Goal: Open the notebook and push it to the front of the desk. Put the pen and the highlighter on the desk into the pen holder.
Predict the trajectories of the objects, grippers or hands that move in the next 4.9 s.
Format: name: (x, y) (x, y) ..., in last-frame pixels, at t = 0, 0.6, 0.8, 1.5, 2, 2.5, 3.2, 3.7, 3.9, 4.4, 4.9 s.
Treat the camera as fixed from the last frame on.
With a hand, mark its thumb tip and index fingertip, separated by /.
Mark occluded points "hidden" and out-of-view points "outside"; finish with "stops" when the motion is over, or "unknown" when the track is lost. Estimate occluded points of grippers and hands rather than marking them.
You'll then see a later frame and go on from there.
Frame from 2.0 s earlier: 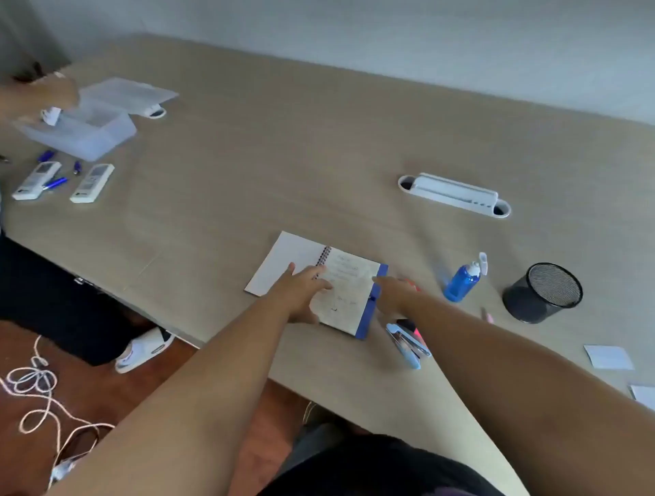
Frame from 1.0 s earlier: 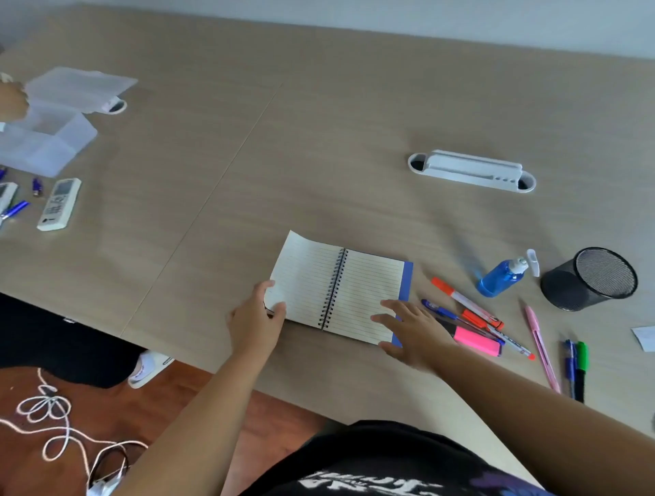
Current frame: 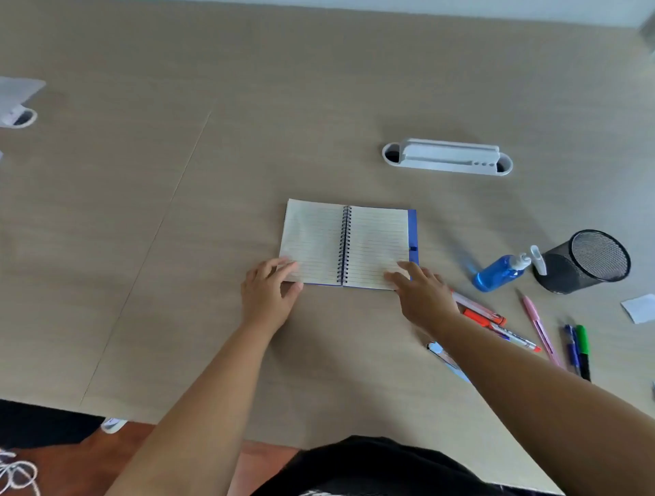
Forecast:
spiral notebook with blue cover: (345, 245) (373, 198) stops
orange-capped marker: (477, 308) (477, 308) (477, 308) (452, 293) outside outside outside stops
blue ballpoint pen: (452, 319) (452, 319) (452, 319) (438, 314) (505, 311) outside (639, 271) stops
clear pen with red cap: (501, 330) (501, 330) (501, 330) (501, 330) (501, 330) (501, 330) (519, 326) (542, 331) (639, 316) (633, 276) (635, 259)
black marker with green cap: (583, 354) (583, 354) (583, 354) (583, 354) (583, 354) (583, 354) outside outside outside stops
blue ballpoint pen: (573, 350) (573, 350) (573, 350) (573, 350) (573, 350) (573, 350) (573, 350) (573, 350) (573, 350) outside outside
left hand: (299, 282)/(294, 267) (331, 228)/(327, 216) (331, 225)/(328, 214) (426, 315)/(425, 304) (493, 306)/(492, 296) outside (499, 327)/(506, 311) (536, 331)/(530, 323) (644, 321)/(638, 306) (649, 271)/(644, 245) (484, 348)/(473, 328)
right hand: (404, 288)/(387, 269) (433, 242)/(412, 222) (431, 238)/(413, 219) (466, 300)/(458, 293) outside (644, 272)/outside (607, 343)/(612, 315) outside (649, 288)/outside (636, 335)/(634, 310) outside

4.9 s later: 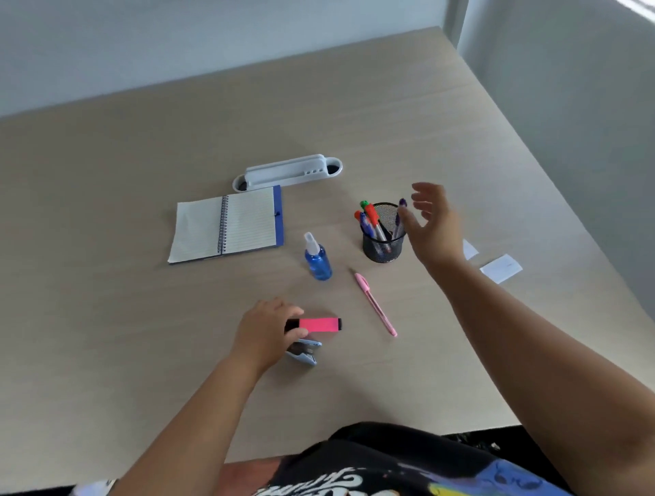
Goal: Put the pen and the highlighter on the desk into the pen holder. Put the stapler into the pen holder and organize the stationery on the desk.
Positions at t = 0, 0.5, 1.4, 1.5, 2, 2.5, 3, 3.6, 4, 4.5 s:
blue ballpoint pen: (399, 221) (377, 218) stops
pink pen: (376, 304) (378, 294) (284, 164) stops
pink highlighter with black cap: (314, 325) (318, 320) (376, 212) (297, 171) stops
light blue stapler: (304, 351) (304, 351) (304, 351) (304, 351) (299, 349) (295, 340) (332, 302) (347, 291) (346, 299) (273, 174)
black mesh pen holder: (383, 234) (383, 234) (383, 234) (383, 234) (384, 235) (382, 250) (376, 290) (377, 291) (372, 293) (370, 290)
left hand: (306, 329)/(301, 314) (303, 331)/(302, 320) (377, 199)/(373, 190) (374, 196)/(370, 185) (290, 373)/(296, 328) (294, 356)/(292, 338) (330, 319)/(331, 294) (340, 300)/(359, 282) (339, 305)/(355, 288) (288, 310)/(277, 293)
right hand: (403, 207)/(413, 188) (388, 308)/(379, 290) (424, 238)/(428, 220) (426, 243)/(430, 225) (384, 252)/(410, 204) (369, 265)/(390, 225) (369, 313)/(385, 263) (374, 316)/(389, 263) (369, 317)/(383, 265) (359, 314)/(379, 262)

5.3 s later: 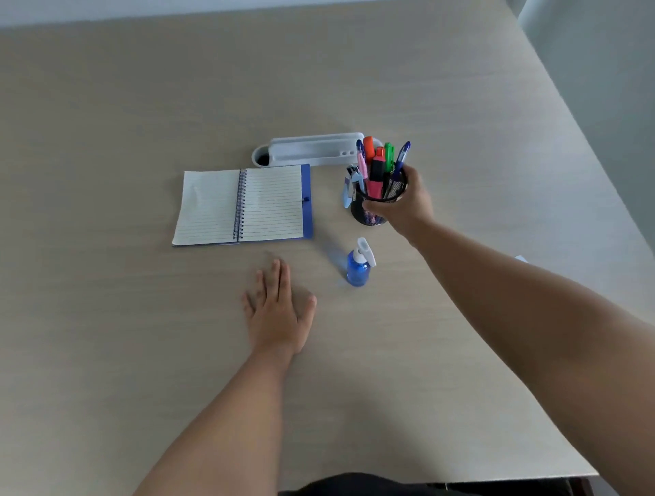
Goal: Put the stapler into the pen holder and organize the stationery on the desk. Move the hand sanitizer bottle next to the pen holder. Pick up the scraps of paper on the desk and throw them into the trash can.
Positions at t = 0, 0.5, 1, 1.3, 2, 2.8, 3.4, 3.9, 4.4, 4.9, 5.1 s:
black mesh pen holder: (377, 196) (345, 172) stops
blue hand sanitizer bottle: (358, 266) (358, 266) (358, 266) (357, 265) (388, 153) (380, 160) stops
white paper scrap: (521, 259) (521, 259) (521, 259) (521, 259) (521, 259) (521, 259) (521, 259) (523, 270) (496, 287) (479, 316) (498, 355)
white paper scrap: (561, 295) (561, 295) (561, 295) (561, 295) (561, 295) (561, 295) (559, 294) (569, 299) (563, 324) (556, 353) (575, 393)
white paper scrap: (550, 362) (550, 362) (550, 362) (550, 362) (550, 362) (550, 362) (550, 362) (550, 362) (560, 361) (551, 357) (566, 391)
left hand: (308, 296)/(282, 266) (308, 296)/(281, 265) (308, 296)/(281, 265) (308, 296)/(281, 266) (307, 296)/(279, 265) (313, 299)/(302, 271) (514, 287)/(488, 266) (517, 282)/(505, 264) (496, 298)/(480, 288) (477, 332)/(467, 319) (496, 365)/(490, 356)
right hand: (365, 205)/(393, 169) (332, 178)/(357, 143) (377, 268)/(378, 217) (342, 289)/(352, 248) (376, 164)/(394, 147) (471, 251)/(473, 235) (542, 298)/(583, 284) (555, 310)/(574, 299) (534, 364)/(586, 354) (539, 364)/(571, 359) (537, 384)/(574, 389)

